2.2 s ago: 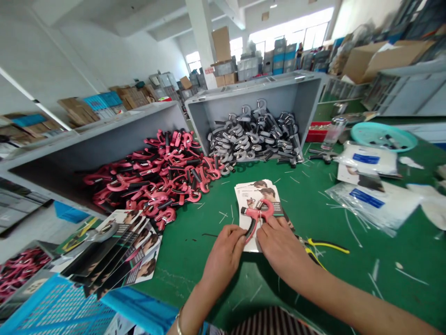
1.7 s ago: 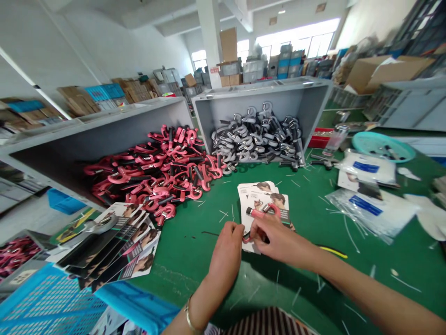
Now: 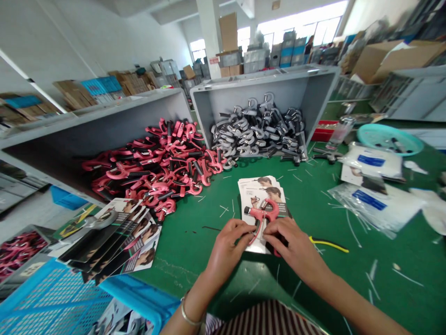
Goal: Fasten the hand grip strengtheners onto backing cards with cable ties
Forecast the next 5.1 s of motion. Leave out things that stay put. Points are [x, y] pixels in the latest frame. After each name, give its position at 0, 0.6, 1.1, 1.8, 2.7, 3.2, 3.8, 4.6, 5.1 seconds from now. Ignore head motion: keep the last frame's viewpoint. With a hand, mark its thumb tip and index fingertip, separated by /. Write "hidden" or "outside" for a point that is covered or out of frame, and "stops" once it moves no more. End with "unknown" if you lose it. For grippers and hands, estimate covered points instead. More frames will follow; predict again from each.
printed backing card: [265, 219] [266, 222] [267, 222] [267, 221] [267, 222] [270, 221] [272, 217] [274, 216] [278, 219]
yellow and black cutting pliers: [322, 245] [322, 245] [322, 245] [322, 245] [322, 245] [322, 245] [322, 245] [322, 245] [312, 248]
left hand: [253, 235]/[258, 229] [255, 236]/[256, 236] [260, 237]/[263, 239] [263, 240]/[263, 244] [263, 245]/[267, 242] [261, 250]/[264, 238] [261, 232]/[260, 229] [261, 232]/[263, 231] [253, 221]/[257, 213]
right hand: [266, 236]/[266, 239] [267, 237]/[266, 237] [269, 236]/[271, 243] [269, 237]/[266, 237] [268, 238]/[270, 242] [267, 241]/[268, 244] [266, 229]/[263, 233] [274, 232]/[270, 235] [315, 260]/[317, 236]

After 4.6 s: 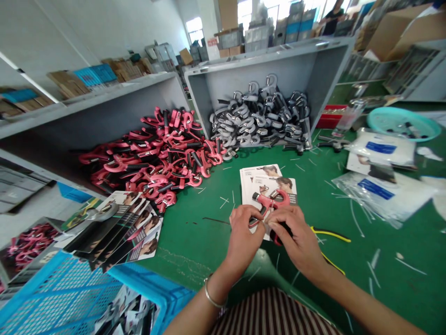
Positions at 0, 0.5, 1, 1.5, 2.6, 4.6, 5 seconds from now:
pink and black hand grip strengthener: [271, 207] [269, 204] [267, 203] [266, 202] [255, 210] [78, 226] [78, 226]
printed backing card: [273, 207] [276, 209] [271, 207] [271, 206] [253, 210] [85, 232] [85, 232]
yellow and black cutting pliers: [322, 240] [313, 238] [320, 228] [285, 205] [272, 256] [320, 246] [327, 242]
left hand: [260, 223]/[262, 222] [252, 212]/[256, 203] [252, 217]/[255, 208] [252, 218]/[254, 207] [250, 236]/[252, 225] [163, 213]/[165, 205] [261, 199]/[251, 188]
right hand: [273, 223]/[269, 226] [315, 249]/[318, 225] [320, 240]/[311, 223] [307, 208]/[282, 191] [270, 268]/[262, 251] [326, 241]/[325, 227] [358, 216]/[361, 220]

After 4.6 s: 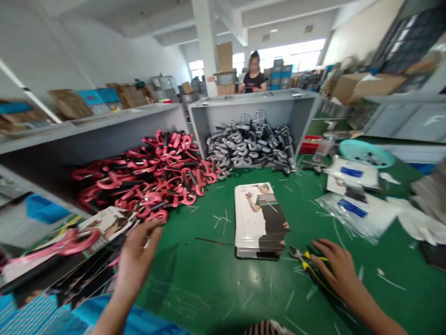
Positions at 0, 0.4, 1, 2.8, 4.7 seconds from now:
printed backing card: [260, 212] [266, 211] [259, 207] [226, 219] [225, 219]
white cable tie: hidden [343, 238] [322, 216] [229, 213] [225, 216]
left hand: [159, 230]/[161, 222] [254, 217]/[244, 207] [241, 216]/[236, 203] [213, 221]/[221, 222] [217, 212]/[219, 210]
right hand: [315, 259]/[313, 245] [341, 234]/[344, 238] [333, 218]/[330, 217] [234, 212]/[229, 213] [229, 215]/[227, 217]

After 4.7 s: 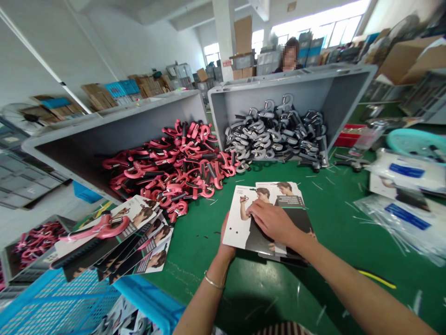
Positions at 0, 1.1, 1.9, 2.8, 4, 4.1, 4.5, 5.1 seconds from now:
printed backing card: [252, 221] [263, 228] [267, 225] [274, 234] stops
white cable tie: [249, 215] [260, 224] [285, 236] [285, 239] hidden hidden hidden hidden
white cable tie: hidden hidden [373, 224] [347, 214] [270, 208] [270, 207] [262, 213] [249, 213]
left hand: [240, 209]/[241, 207] [250, 235]/[249, 220] [261, 220]/[259, 214] [247, 217]/[249, 216] [237, 222]/[238, 219] [243, 225]/[244, 220] [253, 222]/[250, 214] [252, 230]/[254, 228]
right hand: [254, 215]/[252, 216] [264, 226]/[266, 229] [384, 225]/[380, 225] [343, 200]/[339, 207] [260, 207]/[259, 209] [259, 207]/[258, 210] [257, 213]/[254, 215] [257, 213]/[255, 214]

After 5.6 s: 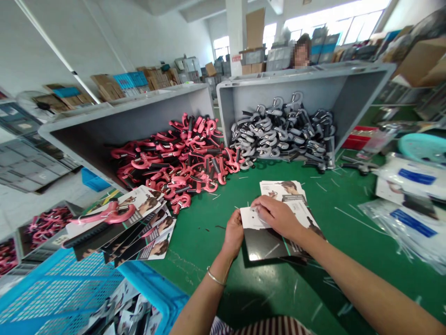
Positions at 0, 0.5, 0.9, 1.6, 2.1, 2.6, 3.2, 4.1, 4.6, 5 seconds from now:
printed backing card: [273, 231] [276, 233] [279, 217] [285, 219] [287, 222] stops
pink and black hand grip strengthener: [181, 200] [181, 200] [181, 200] [182, 199] [283, 214] [282, 216] [282, 216] [284, 218] stops
white cable tie: [249, 210] [253, 208] [245, 211] [260, 225] hidden hidden hidden hidden hidden hidden
left hand: [254, 221]/[250, 212] [245, 206]/[247, 205] [261, 222]/[257, 215] [194, 201]/[193, 203] [283, 180]/[279, 187] [275, 208]/[277, 208] [284, 207]/[287, 206] [284, 207]/[287, 208] [284, 210]/[289, 211] [289, 209]/[288, 214]
right hand: [260, 208]/[254, 211] [257, 213]/[256, 215] [293, 211]/[287, 208] [296, 216]/[289, 213] [297, 222]/[311, 226] [293, 215]/[302, 223] [287, 214]/[285, 218] [286, 219]/[290, 227] [287, 215]/[285, 220] [289, 210]/[285, 204]

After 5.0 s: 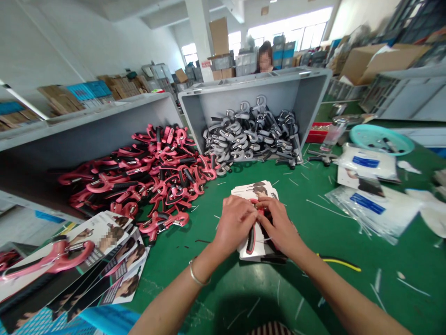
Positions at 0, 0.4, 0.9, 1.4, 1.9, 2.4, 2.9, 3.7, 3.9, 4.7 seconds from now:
yellow and black cutting pliers: [332, 262] [332, 262] [332, 262] [332, 262] [332, 262] [332, 262] [332, 262] [319, 267] [341, 265] [290, 233]
printed backing card: [261, 228] [261, 228] [263, 227] [260, 226] [260, 227] [260, 227] [262, 228] [254, 238] [258, 252] [266, 236]
pink and black hand grip strengthener: [257, 221] [254, 218] [253, 222] [254, 222] [253, 223] [253, 222] [256, 221] [250, 230] [254, 240] [263, 228]
left hand: [258, 214]/[259, 219] [266, 247]/[267, 242] [245, 245]/[244, 237] [247, 238]/[251, 235] [248, 238]/[252, 237] [249, 238]/[252, 241] [250, 242]/[251, 242] [239, 239]/[232, 226] [246, 247]/[249, 238] [257, 235]/[253, 222]
right hand: [260, 214]/[256, 209] [261, 215]/[259, 216] [259, 243]/[256, 246] [257, 239]/[259, 242] [256, 240]/[258, 243] [255, 238]/[256, 240] [254, 241]/[256, 242] [331, 287]/[322, 261] [354, 272]/[340, 265] [313, 234]/[283, 215]

